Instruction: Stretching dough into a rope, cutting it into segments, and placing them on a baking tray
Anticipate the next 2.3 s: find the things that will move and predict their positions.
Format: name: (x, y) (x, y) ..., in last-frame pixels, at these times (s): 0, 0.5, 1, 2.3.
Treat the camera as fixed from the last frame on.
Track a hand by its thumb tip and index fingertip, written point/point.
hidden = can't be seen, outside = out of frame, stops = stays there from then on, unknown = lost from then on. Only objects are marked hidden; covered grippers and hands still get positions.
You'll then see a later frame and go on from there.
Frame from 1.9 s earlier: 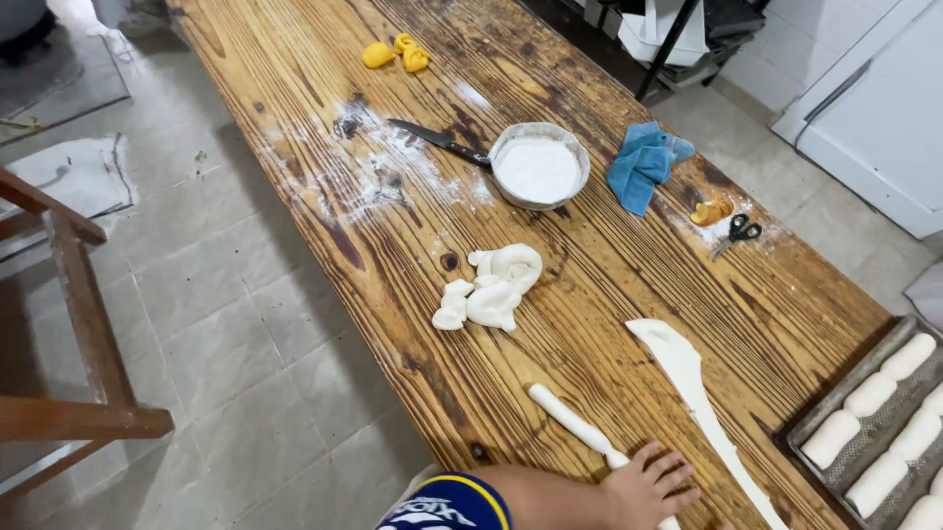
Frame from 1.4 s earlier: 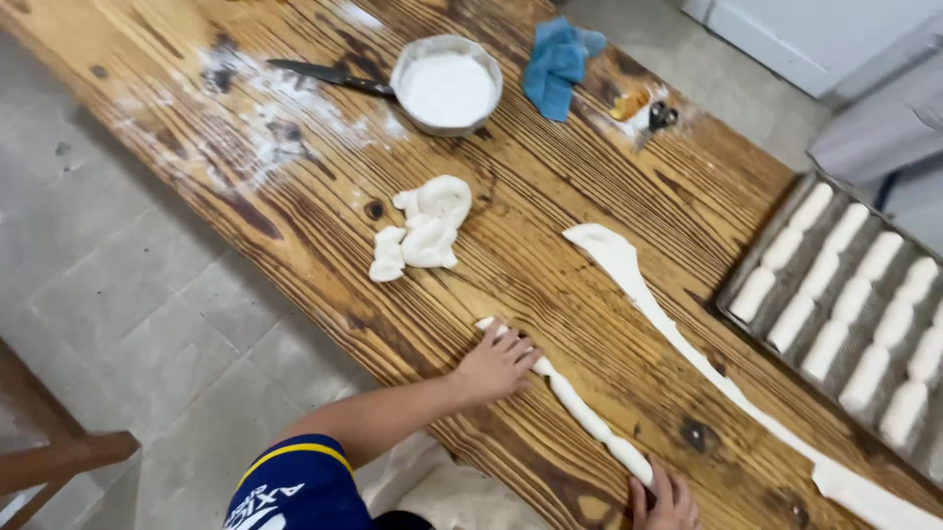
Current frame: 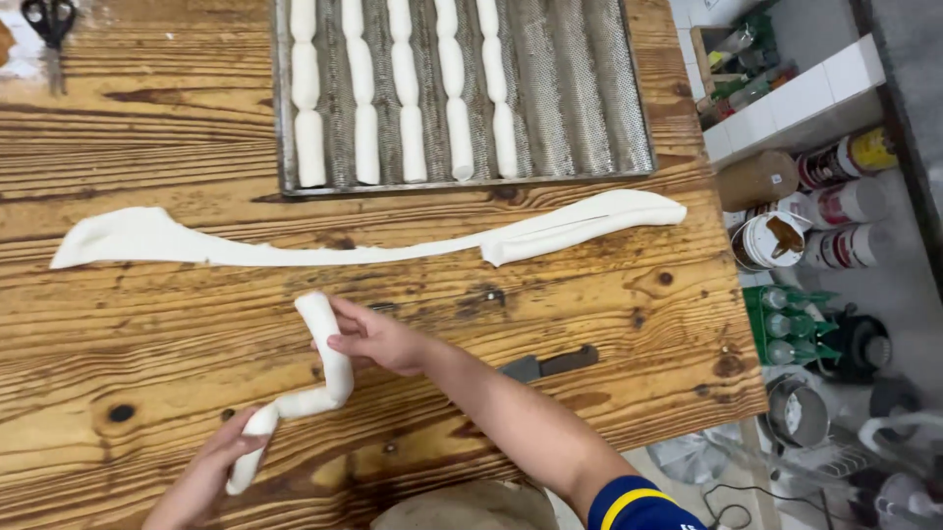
segmented dough rope: (317, 397) (552, 93) (550, 95) (552, 139)
left hand: (267, 437)/(279, 413) (559, 164)/(553, 163) (546, 98)/(543, 108) (548, 62)/(538, 66)
right hand: (334, 340)/(323, 289) (550, 9)/outside (586, 92)/(571, 83) (553, 51)/(540, 53)

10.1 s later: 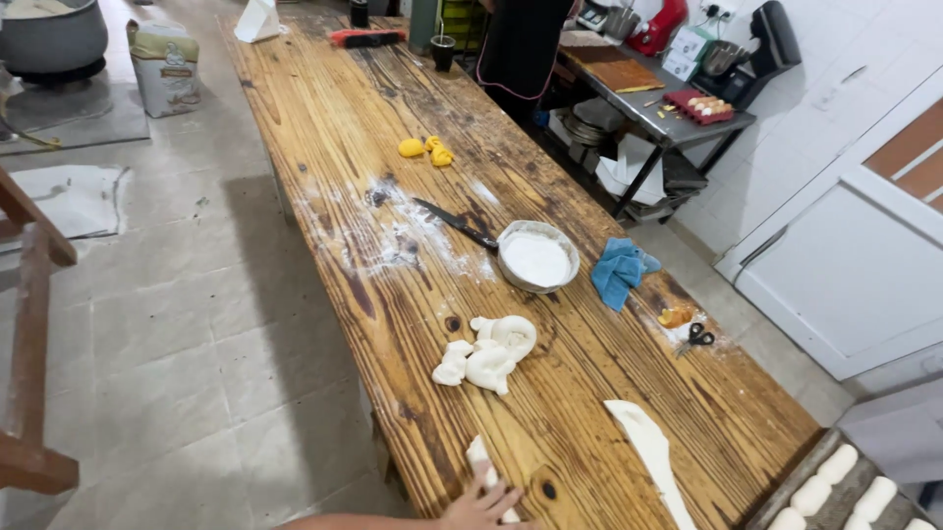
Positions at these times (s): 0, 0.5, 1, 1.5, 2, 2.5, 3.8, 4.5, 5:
rolled dough rope: (494, 486) (532, 493) (562, 501) outside outside outside outside outside outside
long flat dough strip: (660, 471) (660, 471) (660, 471) (660, 471) (660, 471) outside outside stops
left hand: outside/(535, 513) (547, 491)/(546, 445) (556, 428)/(547, 386) (526, 450)/(526, 405) outside/(483, 487) (467, 509)/(489, 479) (571, 497)/(574, 458) outside/(576, 475) (554, 485)/(558, 428)

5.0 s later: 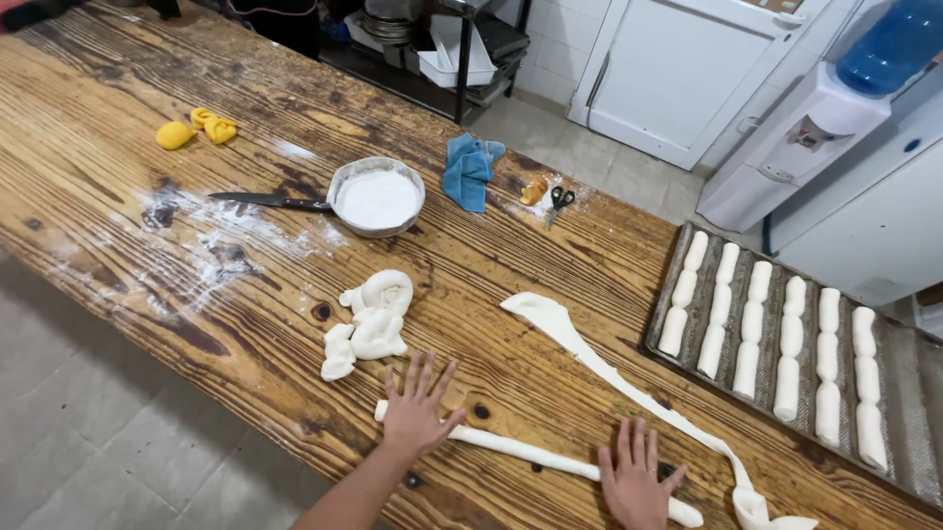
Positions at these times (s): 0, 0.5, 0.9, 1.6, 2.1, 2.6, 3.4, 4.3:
rolled dough rope: (533, 455) (512, 463) (410, 483) (519, 504) (537, 508) (528, 496) (514, 499) (520, 497)
black-handled kitchen knife: outside outside outside outside outside outside (576, 508) (564, 502)
left hand: (472, 408)/(452, 360) (428, 397)/(407, 356) (400, 485)/(402, 443) (415, 473)/(415, 431) (538, 505)/(528, 454) (509, 489)/(490, 453) (480, 491)/(446, 423) (475, 476)/(453, 424)
right hand: (598, 444)/(627, 416) (635, 479)/(649, 451) (642, 451)/(668, 421) outside/(646, 509) outside outside outside/(601, 512) (579, 522)/(588, 500)

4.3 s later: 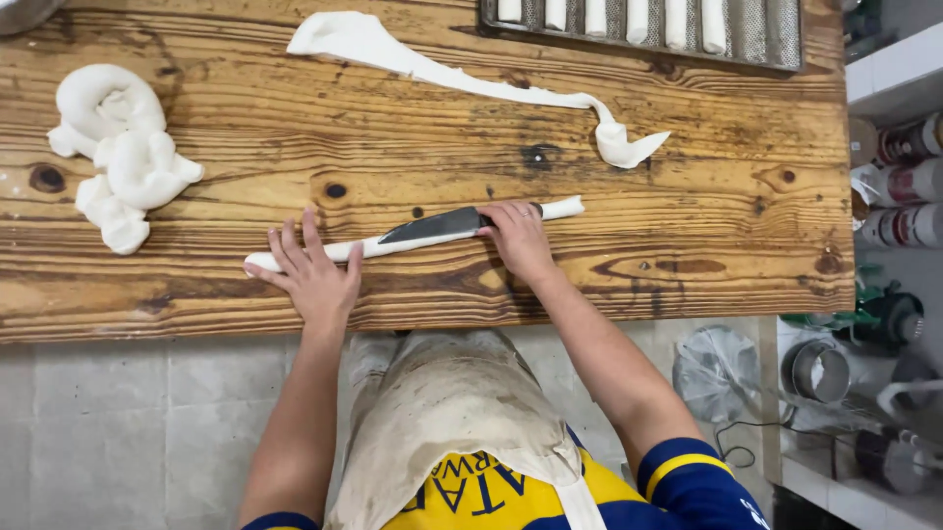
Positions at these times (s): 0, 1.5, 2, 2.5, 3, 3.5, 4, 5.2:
rolled dough rope: (413, 240) (396, 219) (389, 172) (398, 176) (400, 203) (398, 190) (401, 174) (418, 194)
black-handled kitchen knife: (457, 222) (566, 190) stops
left hand: (360, 245)/(305, 210) (371, 210)/(381, 180) (364, 118)/(375, 98) (390, 151)/(393, 120) (386, 193)/(387, 167) (375, 174)/(386, 160) (380, 218)/(355, 179) (424, 200)/(429, 161)
right hand: (477, 231)/(478, 210) (426, 201)/(413, 175) (409, 115)/(402, 95) (411, 163)/(408, 136) (425, 189)/(418, 167) (421, 185)/(413, 160) (454, 207)/(453, 167) (446, 210)/(440, 166)

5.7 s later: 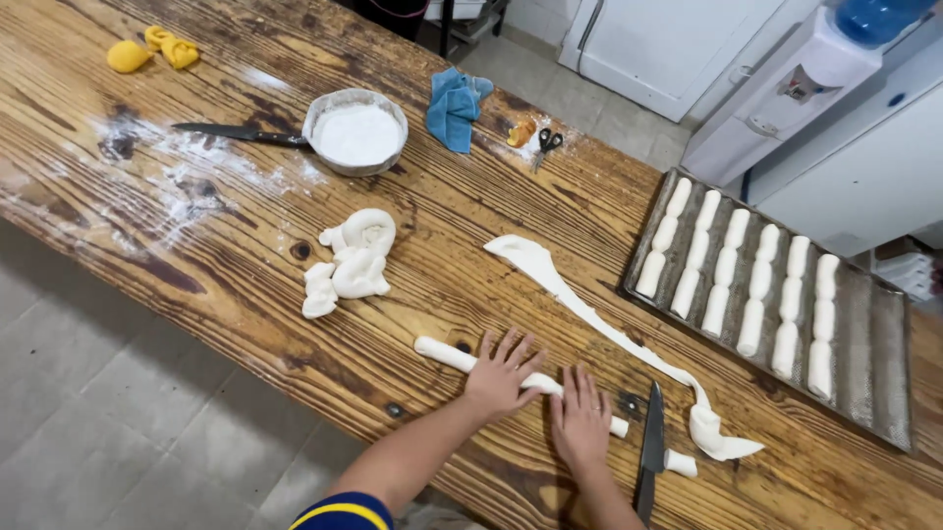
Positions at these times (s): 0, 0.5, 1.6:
rolled dough rope: (530, 381) (518, 416) (706, 465)
left hand: (546, 391)/(548, 350) (459, 411)/(461, 377) (629, 457)/(637, 457)
right hand: (553, 394)/(567, 367) (583, 456)/(600, 431) (788, 423)/(759, 412)

